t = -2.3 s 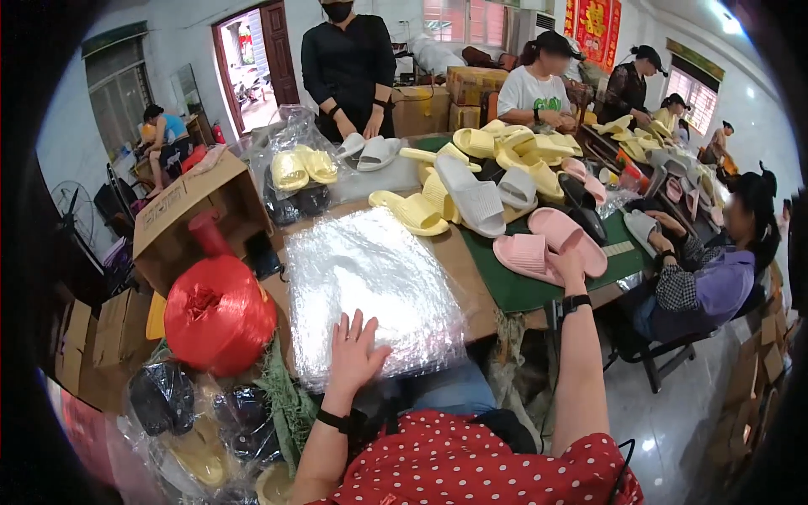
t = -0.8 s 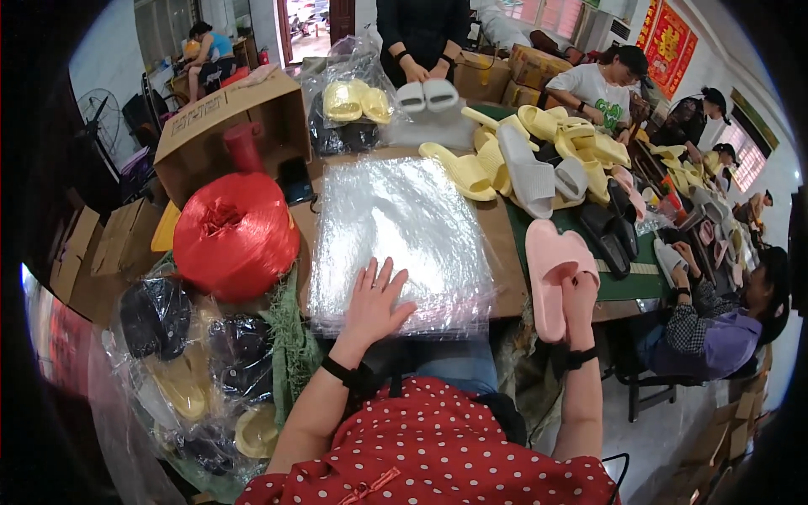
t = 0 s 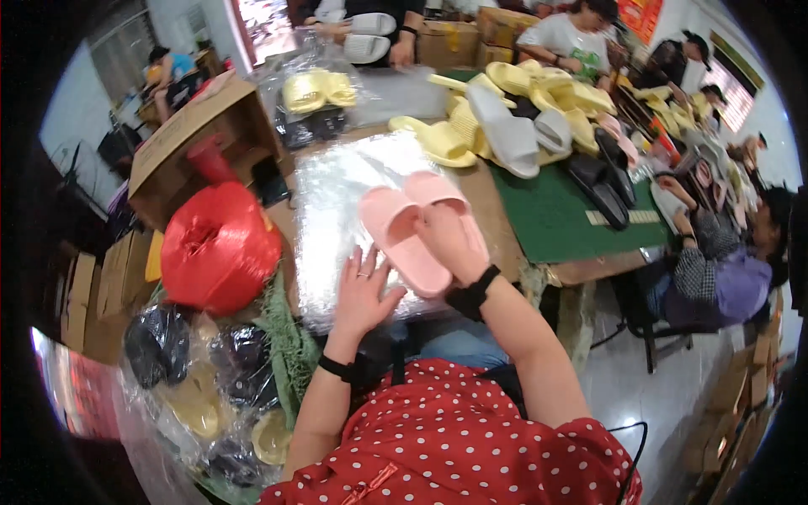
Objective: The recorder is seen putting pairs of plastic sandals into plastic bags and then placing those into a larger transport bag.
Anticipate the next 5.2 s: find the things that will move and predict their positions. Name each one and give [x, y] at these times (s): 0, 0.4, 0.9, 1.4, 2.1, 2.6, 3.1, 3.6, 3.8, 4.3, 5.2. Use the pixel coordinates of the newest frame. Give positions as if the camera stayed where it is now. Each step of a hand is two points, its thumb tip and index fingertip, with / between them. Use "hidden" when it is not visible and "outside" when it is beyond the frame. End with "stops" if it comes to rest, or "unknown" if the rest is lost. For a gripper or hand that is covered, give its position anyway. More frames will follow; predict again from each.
pair of pink sandals: [423, 231] [420, 222] [423, 227] [421, 228] [418, 228] [420, 230] [419, 230] [419, 229] [416, 230] [411, 230] [421, 250]
right hand: [416, 223]/[421, 220] [421, 216]/[430, 214] [418, 219]/[431, 218] [417, 220]/[429, 216] [414, 221]/[428, 218] [416, 221]/[429, 219] [415, 220]/[428, 218] [415, 221]/[429, 218] [414, 220]/[426, 218] [413, 220]/[423, 215] [451, 269]/[442, 240]

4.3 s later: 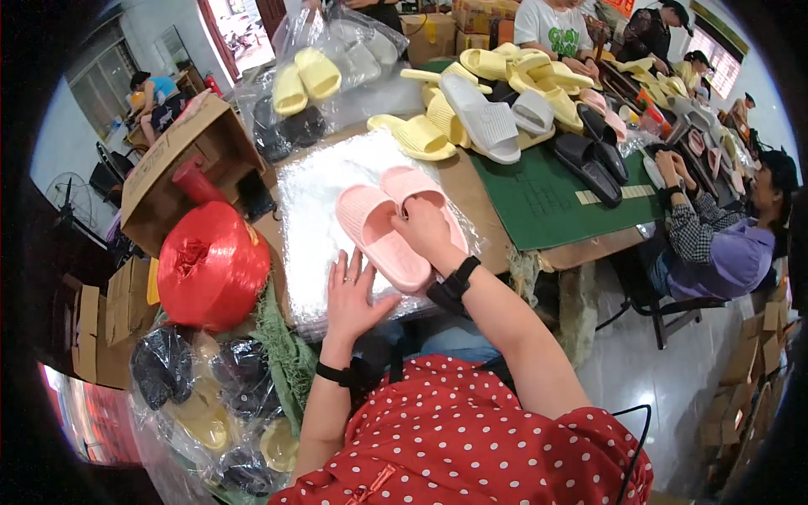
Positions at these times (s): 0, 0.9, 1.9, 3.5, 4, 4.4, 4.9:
pair of pink sandals: [398, 227] [405, 240] [421, 242] [377, 212] stops
green woven sack of bagged sandals: [227, 404] [227, 404] [227, 404] [233, 416] [235, 416] [241, 423] [226, 415]
left hand: [396, 297]/[371, 258] [362, 309]/[348, 279] [364, 308]/[357, 283] outside outside outside outside
right hand: [396, 218]/[406, 212] [437, 264]/[426, 236] [444, 267]/[439, 240] [328, 357]/[313, 357] [315, 355]/[309, 354] [313, 355]/[308, 353] [317, 344]/[313, 339]

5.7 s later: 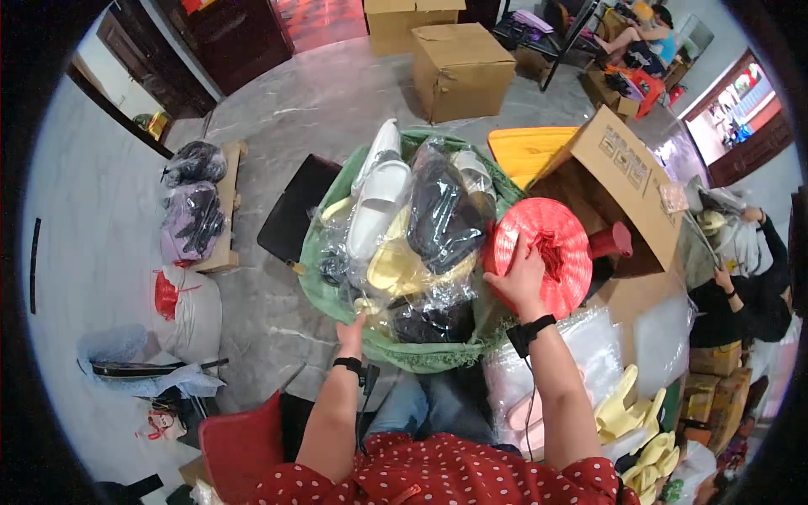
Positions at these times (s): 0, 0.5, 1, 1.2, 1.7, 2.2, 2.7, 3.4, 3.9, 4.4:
green woven sack of bagged sandals: [407, 250] [410, 243] [421, 254] [415, 250] [410, 245] [411, 233] [354, 197] [352, 215] [351, 227] [334, 210]
large roll of red twine: [539, 256] [543, 267] [555, 339] [556, 334] [548, 327] [542, 330] stops
left hand: [365, 312]/[347, 311] [346, 328]/[346, 322] [320, 335]/[323, 335] [310, 325]/[310, 330] [294, 320]/[293, 315] [299, 292]/[303, 291] [251, 292]/[248, 295] [294, 260]/[289, 241] [298, 218]/[291, 219] [256, 255]/[264, 252]
right hand: [492, 277]/[525, 234] [512, 309]/[527, 260] [551, 385]/[546, 349] [562, 378]/[559, 350] [534, 353]/[549, 328] [508, 251]/[520, 252] [476, 225]/[482, 229] [436, 314]/[446, 320] [429, 327]/[435, 329] [457, 308]/[465, 296]

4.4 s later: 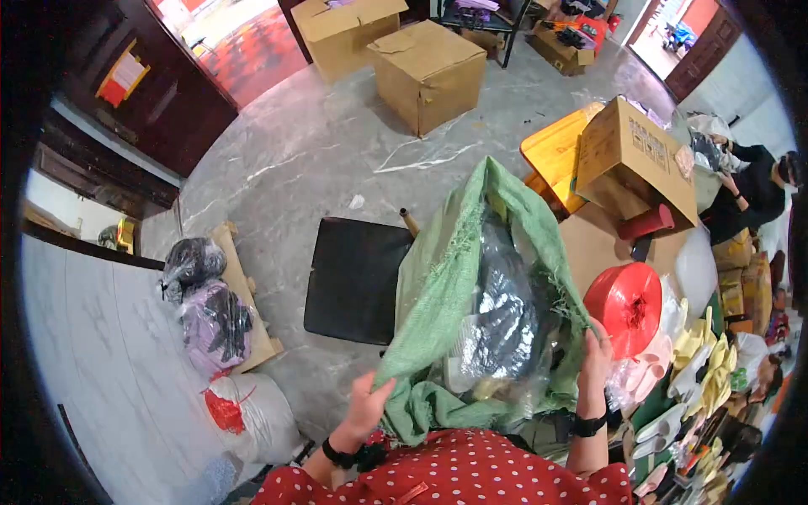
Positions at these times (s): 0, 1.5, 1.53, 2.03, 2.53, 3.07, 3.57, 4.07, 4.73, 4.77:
green woven sack of bagged sandals: [490, 309] [456, 294] [464, 300] [438, 380] [421, 413] [420, 393] [408, 441] [367, 479] outside [334, 504]
left hand: [386, 375]/[387, 366] [318, 291]/[330, 282] [322, 290]/[337, 283] [314, 403]/[309, 392] [352, 446]/[363, 442] [379, 412]/[383, 411] [340, 456]/[346, 450] [282, 502]/[287, 495] outside outside
right hand: [588, 332]/[586, 318] [501, 364]/[503, 360] [516, 368]/[515, 361] [476, 451]/[490, 439] [397, 457]/[408, 455] [367, 501]/outside outside outside outside outside

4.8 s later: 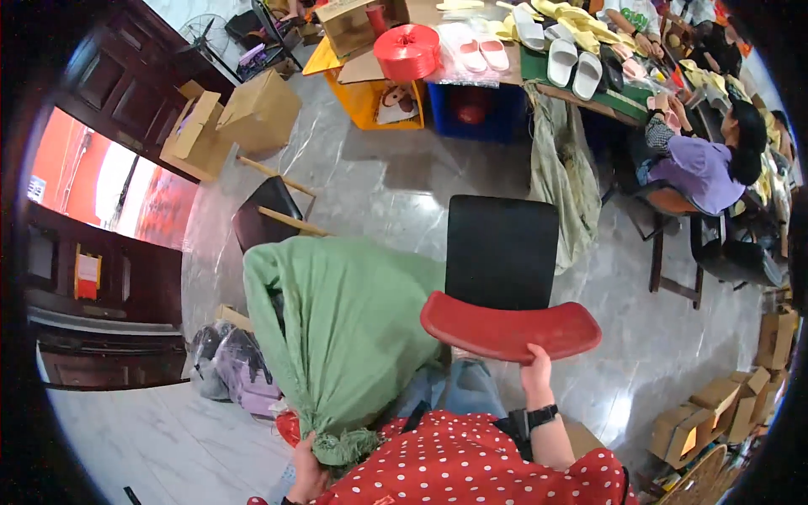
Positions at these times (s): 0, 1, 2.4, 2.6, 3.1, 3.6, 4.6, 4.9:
green woven sack of bagged sandals: [341, 328] [311, 309] [478, 358] [511, 370] [573, 397] [572, 392] [715, 377] [731, 378]
chair with red back and black seat: [505, 290] [463, 145] hidden hidden hidden hidden [606, 207] [606, 207]
left hand: [312, 431]/[323, 424] [333, 381]/[337, 378] [646, 355]/[644, 357] [669, 333]/[666, 332] [696, 362]/[693, 362] [702, 408]/[699, 409] [727, 404]/[723, 403] [738, 405]/[737, 401]
right hand: [534, 343]/[535, 335] [444, 168]/[447, 158] [474, 354]/[473, 364] [507, 385]/[504, 395] [572, 431]/[566, 443] [616, 342]/[603, 347] [735, 387]/[733, 385] [746, 382]/[743, 377]

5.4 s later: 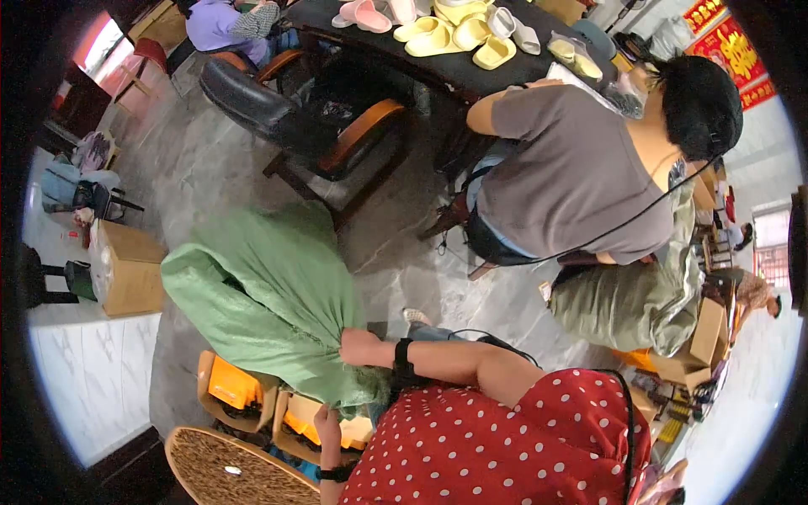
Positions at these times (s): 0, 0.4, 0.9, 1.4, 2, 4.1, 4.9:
green woven sack of bagged sandals: [271, 300] [347, 323] [432, 358] [533, 373] [591, 382] [569, 323] hidden
left hand: [334, 409]/[340, 404] [437, 419]/[442, 417] [500, 441]/[502, 442] [577, 426]/[575, 427] [638, 385]/[638, 388] [522, 457]/[512, 456] [383, 440]/[378, 433]
right hand: [343, 350]/[351, 348] [419, 353]/[423, 344] [504, 395]/[500, 393] [576, 381]/[573, 373] [621, 357]/[609, 349] [590, 344]/[597, 322] [357, 346]/[351, 331]

